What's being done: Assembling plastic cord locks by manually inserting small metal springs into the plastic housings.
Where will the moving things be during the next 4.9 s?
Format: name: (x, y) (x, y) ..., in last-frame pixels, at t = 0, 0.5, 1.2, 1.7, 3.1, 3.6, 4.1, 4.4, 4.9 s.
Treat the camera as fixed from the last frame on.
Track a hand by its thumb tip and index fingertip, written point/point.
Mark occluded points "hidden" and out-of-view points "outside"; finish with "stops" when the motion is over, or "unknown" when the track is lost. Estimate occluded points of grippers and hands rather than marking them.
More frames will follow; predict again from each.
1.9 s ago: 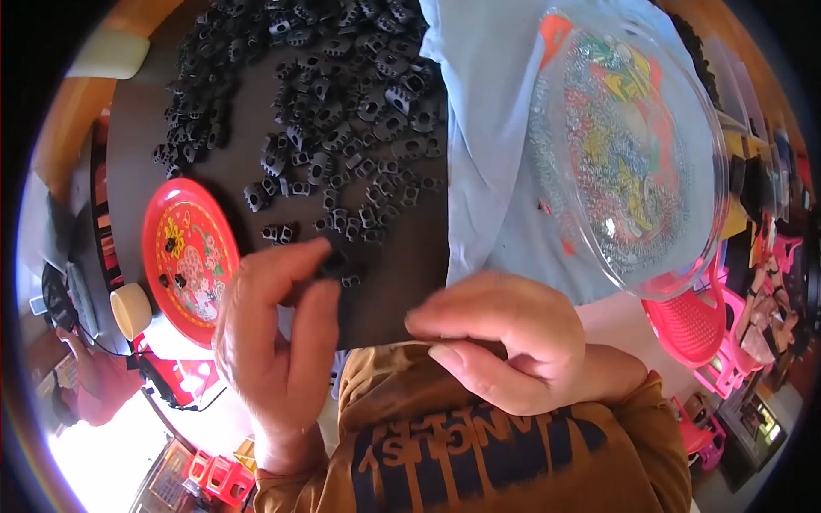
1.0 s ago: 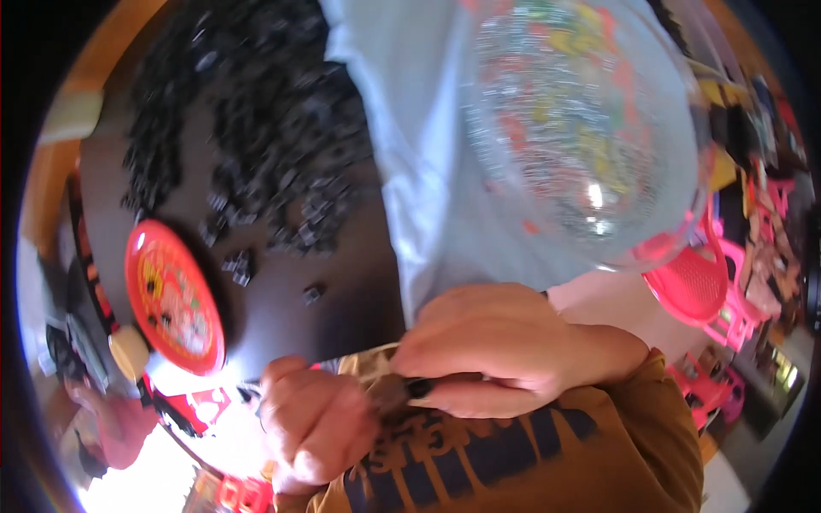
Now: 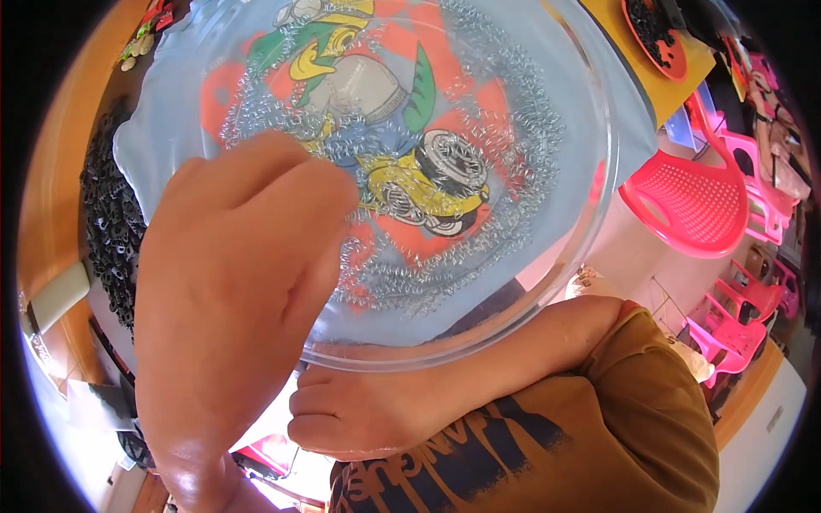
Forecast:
black plastic cord lock housing: hidden hidden (315, 435) (323, 444) (288, 422) (294, 422) (285, 418) stops
small metal spring: hidden (329, 378) (302, 436) hidden hidden hidden hidden hidden hidden
small black cord lock plunger: (250, 393) (250, 393) (250, 393) (250, 393) (258, 439) (259, 432) (260, 425) (258, 428) (256, 433)
left hand: (300, 235)/(317, 219) (267, 376)/(247, 388) (291, 437)/(280, 445) (320, 453)/(297, 456) (273, 437)/(257, 422) (279, 431)/(269, 424) (272, 431)/(259, 412) (275, 426)/(259, 416) (266, 433)/(258, 424)
right hand: (331, 454)/(327, 432) (320, 443)/(316, 425) (331, 431)/(295, 434) (338, 444)/(305, 441) (302, 431)/(273, 416) (307, 426)/(288, 417) (301, 428)/(277, 413) (300, 425)/(278, 414) (300, 427)/(269, 414)

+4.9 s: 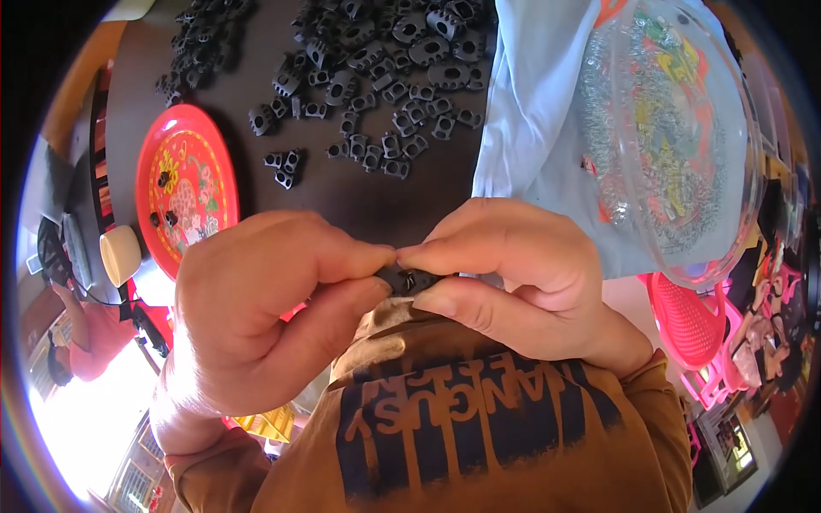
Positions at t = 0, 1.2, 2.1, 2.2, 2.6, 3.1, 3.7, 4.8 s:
black plastic cord lock housing: (418, 280) (433, 265) (445, 244) (433, 254) (705, 31) hidden hidden hidden
left hand: (360, 290)/(370, 269) (444, 269)/(424, 211) (433, 247)/(429, 187) (433, 255)/(427, 202) (453, 309)/(431, 259) (395, 232)/(415, 204) (437, 250)/(460, 206) (255, 178)/(245, 124)
right hand: (430, 302)/(409, 262) (445, 285)/(429, 250) (488, 250)/(441, 224) (484, 259)/(429, 232) (487, 364)/(441, 295) unknown

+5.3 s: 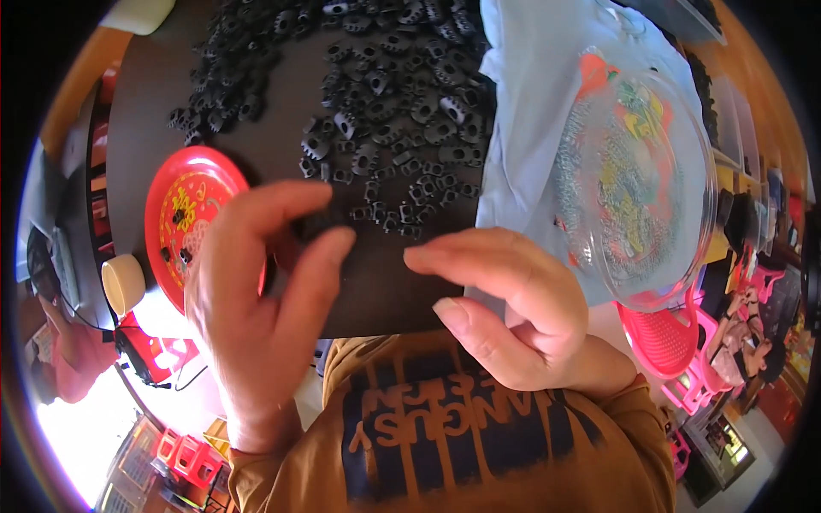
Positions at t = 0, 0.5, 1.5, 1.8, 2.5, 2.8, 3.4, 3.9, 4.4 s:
black plastic cord lock housing: (323, 221) (442, 308) hidden hidden hidden hidden (586, 424) (700, 288) (671, 287)
small metal spring: hidden hidden hidden hidden (639, 143) (656, 169) (679, 194) (716, 235) (705, 282)
left hand: (330, 241)/(307, 205) (398, 315)/(434, 277) (608, 226)/(640, 211) (642, 128)/(651, 127) (630, 136)/(646, 139) (651, 163)/(657, 157) (683, 199)/(674, 175) (724, 252)/(707, 217) (702, 303)/(701, 266)
right hand: (447, 311)/(429, 255) (437, 341)/(430, 298) (401, 374)/(397, 341) (427, 367)/(430, 335) (434, 365)/(440, 332) (438, 366)/(444, 334) (557, 437)/(570, 411) (684, 315)/(703, 273) (652, 315)/(676, 275)

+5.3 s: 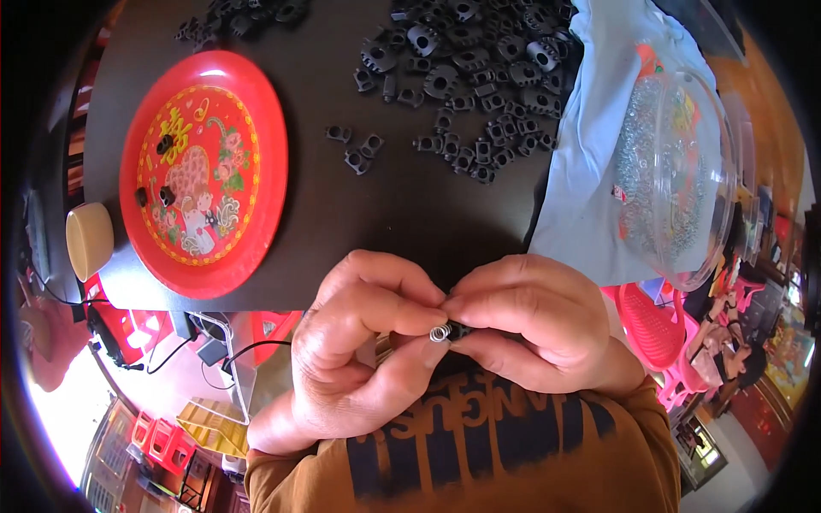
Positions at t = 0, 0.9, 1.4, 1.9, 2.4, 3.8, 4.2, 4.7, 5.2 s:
black plastic cord lock housing: (457, 331) (456, 291) (445, 282) (454, 275) (464, 267) (445, 265) (454, 278) (465, 271) (189, 86)
small metal spring: (440, 333) (441, 292) (433, 281) (445, 274) (458, 267) hidden hidden hidden hidden
small black cord lock plunger: (339, 133) (339, 133) (339, 133) (339, 133) hidden (408, 263) hidden hidden hidden
left hand: (432, 343)/(437, 322) (414, 314)/(429, 261) (401, 289)/(417, 257) (396, 302)/(436, 253) (308, 142)/(341, 100) (403, 264)/(429, 232) (408, 298)/(470, 222) (430, 278)/(458, 226) (195, 129)/(170, 64)
right hand: (458, 342)/(452, 306) (445, 310)/(438, 273) (443, 307)/(442, 269) (453, 301)/(445, 259) (465, 296)/(458, 244) (451, 290)/(466, 255) (466, 304)/(470, 265) (462, 296)/(463, 263) (473, 287)/(452, 248)

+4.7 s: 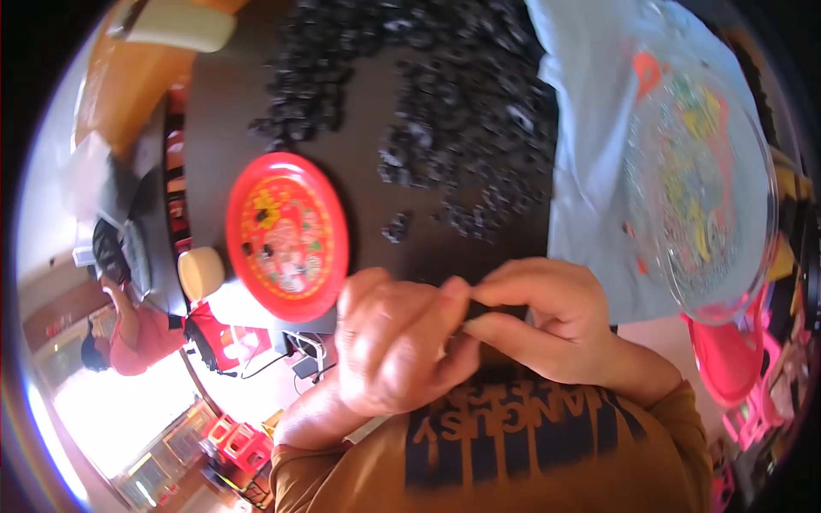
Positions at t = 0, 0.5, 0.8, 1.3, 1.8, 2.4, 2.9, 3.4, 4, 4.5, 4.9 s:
black plastic cord lock housing: (472, 310) (265, 196) (238, 141) stops
left hand: (453, 315)/(454, 279) (280, 215)/(251, 181) (239, 135)/(229, 125) (315, 248)/(308, 224) (405, 325)/(410, 302) (254, 269)/(247, 249) (263, 249)/(259, 227) (268, 241)/(268, 213) (622, 221)/(673, 172) (459, 69)/(472, 41) (438, 57)/(436, 45)
right hand: (470, 329)/(468, 305) (479, 323)/(459, 293) (480, 320)/(462, 296) (504, 383)/(478, 360) outside outside outside (487, 460)/(476, 406) (479, 377)/(466, 355) (478, 391)/(477, 364) (485, 379)/(482, 361)

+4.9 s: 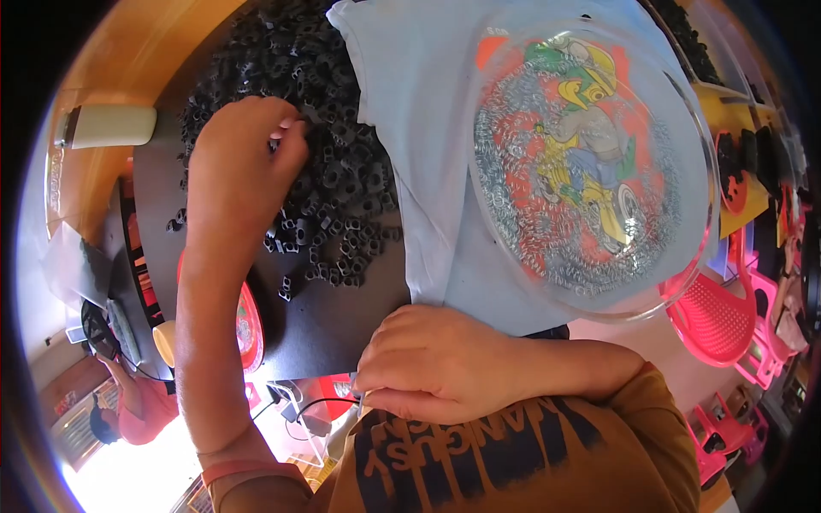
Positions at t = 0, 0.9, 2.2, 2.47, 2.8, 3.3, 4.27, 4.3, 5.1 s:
black plastic cord lock housing: (308, 130) (375, 372) (400, 354) (403, 354) (389, 362) (344, 381) hidden hidden (382, 342)
left hand: (285, 128)/(284, 116) (366, 368)/(330, 364) (214, 321)/(208, 300) (221, 325)/(216, 310) (208, 329)/(202, 314) (338, 245)/(389, 200) (570, 179)/(594, 166) (565, 176)/(589, 163) (281, 332)/(295, 294)
right hand: (375, 409)/(374, 393) (388, 371)/(363, 353) (402, 369)/(383, 339) (405, 368)/(386, 342) (391, 374)/(370, 351) (361, 403)/(355, 374) (357, 398)/(350, 373) (359, 399)/(352, 375) (388, 365)/(363, 332)

